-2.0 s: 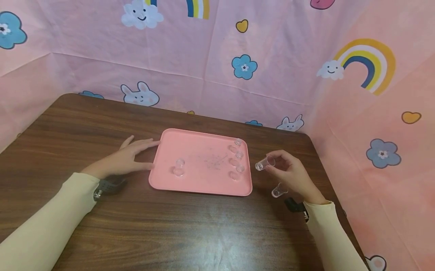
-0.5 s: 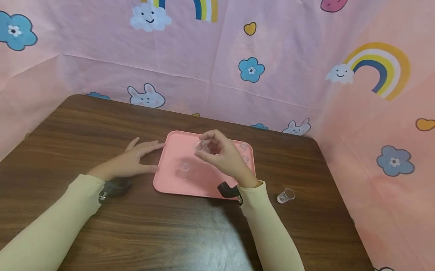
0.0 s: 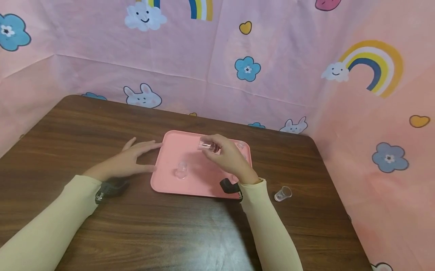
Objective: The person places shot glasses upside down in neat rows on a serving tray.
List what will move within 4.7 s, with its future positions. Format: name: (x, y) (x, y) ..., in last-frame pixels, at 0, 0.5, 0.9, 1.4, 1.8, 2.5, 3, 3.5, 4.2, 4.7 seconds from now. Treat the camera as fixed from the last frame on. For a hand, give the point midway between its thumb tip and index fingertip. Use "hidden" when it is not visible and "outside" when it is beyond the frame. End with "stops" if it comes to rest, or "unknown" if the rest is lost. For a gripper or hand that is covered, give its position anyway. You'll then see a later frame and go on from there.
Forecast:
clear shot glass: (209, 146) (201, 144) (198, 147) (197, 148) (188, 151) (184, 155) stops
clear shot glass: (283, 193) (283, 193) (283, 193) (283, 193) (283, 193) (283, 193) (283, 194) (284, 194) (280, 191) (273, 185)
right hand: (195, 146) (195, 145) (190, 146) (188, 146) (179, 148) (178, 150) (239, 157) (275, 188) (271, 189) (264, 183)

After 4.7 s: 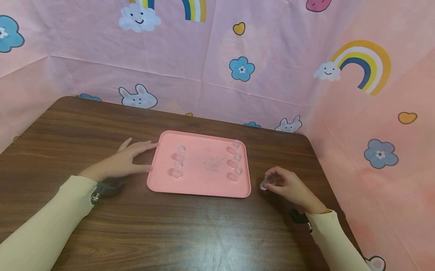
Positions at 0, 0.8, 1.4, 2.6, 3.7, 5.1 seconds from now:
clear shot glass: (268, 183) (264, 179) (261, 174) (255, 149) (234, 137) (230, 138)
right hand: (259, 181) (256, 181) (253, 175) (246, 151) (225, 139) (226, 132)

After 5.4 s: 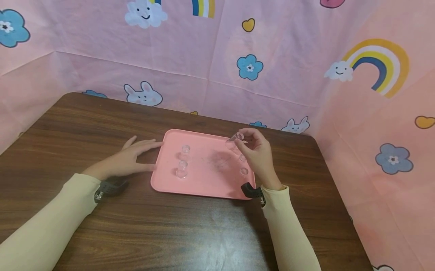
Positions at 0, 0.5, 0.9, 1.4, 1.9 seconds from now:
clear shot glass: (235, 140) (222, 138) (192, 132) (187, 140) (187, 141)
right hand: (230, 137) (216, 136) (184, 129) (179, 136) (227, 137)

